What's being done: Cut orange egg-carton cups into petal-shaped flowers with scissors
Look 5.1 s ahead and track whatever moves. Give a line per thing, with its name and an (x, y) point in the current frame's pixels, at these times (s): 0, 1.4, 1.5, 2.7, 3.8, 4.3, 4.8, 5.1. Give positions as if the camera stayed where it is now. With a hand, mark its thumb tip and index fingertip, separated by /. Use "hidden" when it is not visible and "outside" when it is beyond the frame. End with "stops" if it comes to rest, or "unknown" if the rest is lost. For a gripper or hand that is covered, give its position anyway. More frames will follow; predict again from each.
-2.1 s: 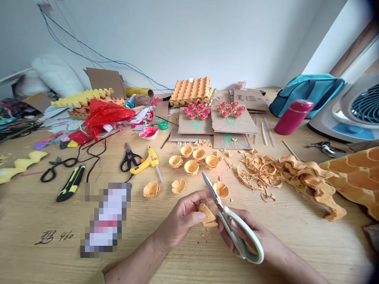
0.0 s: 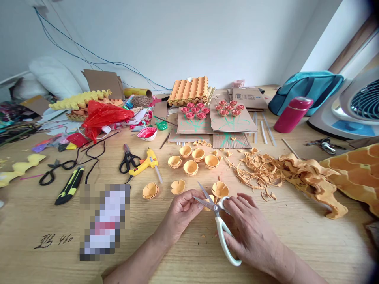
white-handled scissors: (221, 218) (221, 220) (221, 221) (227, 210) (234, 206) (237, 207) (224, 219) (222, 219)
orange egg-carton flower cup: (207, 204) (205, 206) (205, 206) (201, 210) (211, 221) (212, 209) (198, 195) (197, 196)
left hand: (206, 202)/(208, 204) (204, 207)/(206, 210) (202, 206)/(205, 210) (205, 209)/(201, 192) (223, 243)/(222, 205) (221, 225)/(216, 195) (203, 202)/(198, 182) (203, 205)/(198, 184)
right hand: (221, 227)/(223, 220) (221, 232)/(223, 224) (221, 233)/(225, 226) (222, 219)/(229, 223) (222, 218)/(225, 215) (222, 217)/(225, 213) (217, 226)/(225, 231) (216, 229)/(224, 231)

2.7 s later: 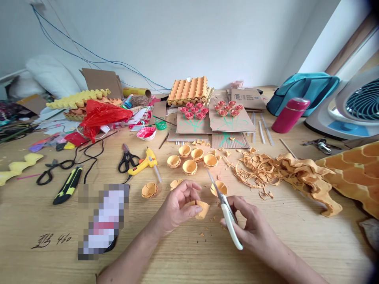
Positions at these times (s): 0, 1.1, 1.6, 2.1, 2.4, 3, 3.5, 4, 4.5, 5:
white-handled scissors: (226, 208) (232, 204) (235, 205) (223, 218) (221, 218) (220, 220) stops
orange egg-carton flower cup: (200, 209) (210, 219) (211, 208) (197, 194) (196, 195) (198, 198) (199, 200) (199, 198) stops
left hand: (203, 207)/(200, 191) (221, 241)/(221, 203) (220, 223)/(214, 194) (202, 201)/(197, 181) (202, 204)/(197, 183) (205, 209)/(199, 187) (207, 212)/(202, 190) (206, 210)/(200, 188) stops
right hand: (221, 217)/(228, 221) (220, 216)/(223, 214) (220, 215)/(224, 211) (215, 224)/(224, 229) (214, 227)/(222, 229) (213, 229)/(222, 229) (213, 235)/(221, 232) (215, 236)/(225, 235) (214, 234)/(221, 230) (215, 234)/(220, 230)

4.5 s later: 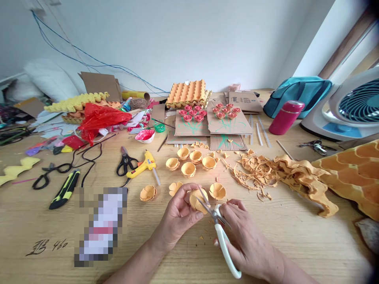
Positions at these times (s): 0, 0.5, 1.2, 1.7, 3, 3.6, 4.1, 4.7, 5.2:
white-handled scissors: (219, 223) (219, 224) (222, 215) (231, 209) (218, 219) (219, 212) (218, 214) (218, 219) (218, 223)
orange egg-carton flower cup: (198, 200) (198, 199) (200, 199) (209, 216) (197, 196) (198, 197) (201, 203) (205, 205) (204, 209)
left hand: (205, 212)/(199, 190) (203, 212)/(200, 190) (204, 211)/(199, 185) (208, 215)/(212, 205) (195, 195)/(190, 198) (199, 197)/(196, 195) (201, 202)/(202, 203) (204, 206)/(205, 207) (204, 207)/(206, 212)
right hand: (213, 237)/(220, 232) (214, 236)/(219, 232) (215, 223)/(224, 229) (216, 223)/(220, 219) (219, 230)/(226, 234) (220, 221)/(224, 220) (219, 224)/(221, 219) (219, 230)/(222, 223) (217, 235)/(226, 233)

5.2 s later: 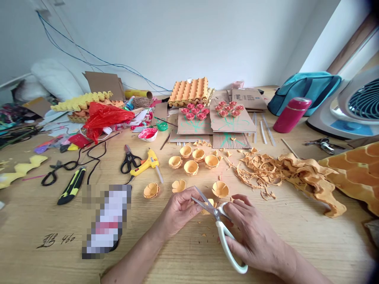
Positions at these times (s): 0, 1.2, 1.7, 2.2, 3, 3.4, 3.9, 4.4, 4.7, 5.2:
white-handled scissors: (221, 221) (221, 221) (221, 224) (220, 220) (222, 216) (222, 214) (228, 204) (229, 207) (237, 203) (237, 203)
orange egg-carton flower cup: (207, 207) (201, 210) (199, 210) (200, 209) (201, 209) (201, 208) (208, 222) (209, 222) (213, 215) (212, 213)
left hand: (207, 205)/(209, 210) (203, 205)/(203, 208) (201, 208)/(201, 212) (199, 206)/(195, 210) (202, 206)/(203, 206) (202, 205)/(205, 203) (214, 222)/(207, 211) (217, 229)/(212, 212) (217, 234)/(217, 204) (219, 229)/(216, 211)
right hand: (220, 233)/(229, 231) (221, 233)/(227, 230) (222, 236)/(229, 235) (221, 227)/(230, 234) (221, 222)/(228, 229) (221, 224)/(228, 230) (217, 222)/(218, 214) (219, 225)/(221, 219) (223, 217)/(227, 212) (222, 219)/(225, 213)

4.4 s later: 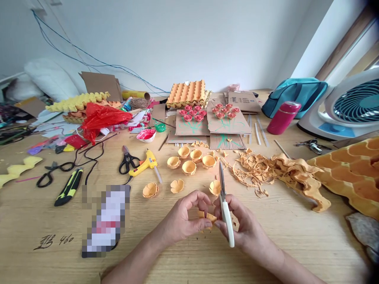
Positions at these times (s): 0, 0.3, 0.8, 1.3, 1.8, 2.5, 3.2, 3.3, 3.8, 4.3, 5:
white-handled scissors: (225, 204) (232, 200) (232, 200) (233, 203) (232, 202) (231, 198) (224, 210) (222, 213) (220, 216) (220, 219) (220, 222)
orange egg-carton flower cup: (207, 219) (210, 212) (209, 210) (211, 211) (210, 212) (209, 211) (200, 198) stops
left hand: (214, 225)/(209, 209) (214, 230)/(214, 201) (216, 224)/(213, 208) (218, 225)/(214, 207) (218, 225)/(214, 207) (215, 231)/(215, 199) (206, 210)/(202, 186) stops
right hand: (215, 221)/(217, 215) (219, 213)/(223, 209) (219, 215)/(222, 210) (221, 217)/(223, 211) (221, 216)/(223, 211) (217, 215)/(221, 208) (219, 220)/(226, 223) (217, 223)/(225, 224) (214, 228)/(221, 225) (213, 232)/(221, 228) (214, 235)/(223, 232)

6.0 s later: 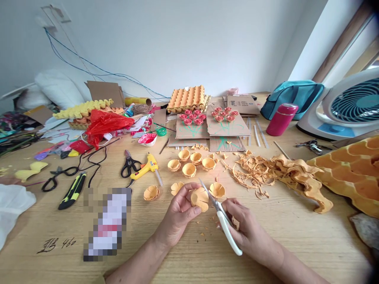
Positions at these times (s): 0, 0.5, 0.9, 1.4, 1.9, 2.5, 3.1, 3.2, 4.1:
white-handled scissors: (220, 212) (229, 201) (222, 209) (224, 210) (218, 213) (218, 209) (218, 212) stops
orange egg-carton flower cup: (200, 200) (211, 216) (204, 213) (204, 214) (199, 199) (197, 198) (200, 202) (201, 202) (205, 204)
left hand: (203, 208)/(199, 188) (212, 220)/(213, 208) (203, 210)/(206, 191) (201, 212)/(211, 198) (198, 196)/(196, 194) (197, 194)/(198, 193) (202, 198)/(201, 198) (202, 198)/(202, 199) (202, 200)/(203, 202)
right hand: (214, 221)/(226, 227) (216, 221)/(220, 214) (217, 220)/(220, 227) (226, 213)/(218, 228) (218, 222)/(226, 230) (220, 219)/(224, 219) (218, 222)/(222, 218) (218, 223)/(221, 216) (218, 225)/(218, 213)

